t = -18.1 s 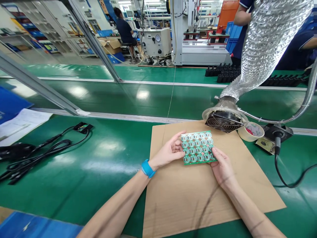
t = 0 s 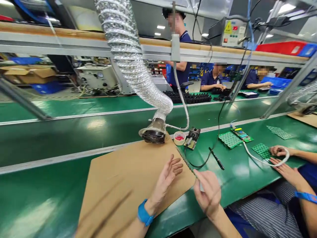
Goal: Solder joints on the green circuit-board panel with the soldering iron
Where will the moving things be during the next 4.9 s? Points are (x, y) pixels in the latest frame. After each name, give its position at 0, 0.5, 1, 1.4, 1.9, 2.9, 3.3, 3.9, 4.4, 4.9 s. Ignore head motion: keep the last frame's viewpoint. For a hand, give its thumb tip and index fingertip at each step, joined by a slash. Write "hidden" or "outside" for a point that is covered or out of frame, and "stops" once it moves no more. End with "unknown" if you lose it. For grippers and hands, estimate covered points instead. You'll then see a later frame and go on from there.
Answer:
green circuit-board panel: (192, 172) (169, 167) (171, 168) (173, 170) (174, 170) (174, 173) (171, 171) (170, 170) stops
green circuit-board panel: (230, 139) (230, 139) (230, 139) (230, 139) (230, 139) (230, 139) (230, 139) (230, 139) (229, 138) (233, 149)
left hand: (174, 172)/(175, 159) (161, 162)/(172, 160) (163, 162)/(174, 161) (165, 163)/(175, 163) (166, 164)/(175, 162) (167, 166)/(177, 163) (160, 161)/(175, 158) (157, 159)/(177, 157) (158, 159)/(176, 156) (160, 161)/(174, 157)
right hand: (198, 180)/(194, 173) (178, 189)/(172, 185) (178, 190)/(173, 186) (179, 191)/(174, 186) (181, 188)/(179, 177) (180, 180)/(179, 164) (178, 182)/(178, 164) (222, 141)/(229, 136) (225, 143)/(227, 140) (244, 155)/(237, 154)

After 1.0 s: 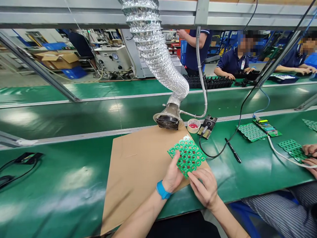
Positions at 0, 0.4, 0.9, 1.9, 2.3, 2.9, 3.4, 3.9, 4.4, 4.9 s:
green circuit-board panel: (187, 156) (189, 158) (189, 158) (190, 161) (186, 159) (186, 158) (185, 158) (183, 158) (186, 161) (189, 162)
green circuit-board panel: (252, 132) (252, 132) (252, 132) (252, 132) (252, 132) (252, 132) (252, 131) (259, 144) (205, 165) (209, 171)
left hand: (178, 149)/(190, 149) (181, 150)/(191, 151) (182, 151)/(191, 150) (182, 153)/(193, 152) (175, 147)/(191, 146) (173, 145)/(193, 145) (173, 146)/(192, 145) (176, 147)/(190, 145) (182, 152)/(190, 152) (182, 150)/(194, 153)
right hand: (193, 178)/(189, 174) (194, 179)/(190, 174) (196, 177)/(196, 166) (196, 169)/(196, 154) (193, 170)/(195, 153) (243, 134)/(253, 129) (247, 135)/(249, 133) (277, 153)/(265, 150) (220, 164)/(213, 164) (219, 163)/(216, 162)

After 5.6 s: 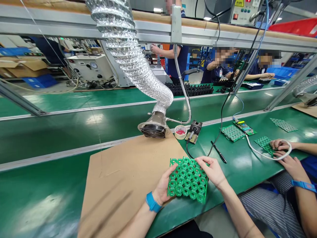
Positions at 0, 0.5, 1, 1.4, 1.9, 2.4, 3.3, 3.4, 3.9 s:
green circuit-board panel: (184, 177) (183, 174) (183, 175) (182, 176) (182, 175) (182, 175) (180, 175) stops
green circuit-board panel: (191, 179) (186, 176) (182, 179) (181, 179) (179, 177) (177, 176) (171, 175) (171, 175) (174, 175)
left hand: (178, 164)/(187, 164) (175, 161)/(186, 162) (173, 162)/(185, 164) (172, 161)/(185, 163) (170, 160)/(186, 162) (170, 159)/(185, 160) (171, 162)/(183, 162) (171, 163)/(183, 163) (169, 160)/(187, 162)
right hand: (196, 158)/(193, 162) (203, 156)/(199, 154) (196, 161)/(196, 156) (195, 161)/(195, 156) (193, 160)/(193, 155) (192, 158)/(192, 154) (189, 159)/(190, 154) (189, 159)/(190, 154) (222, 137)/(221, 134)

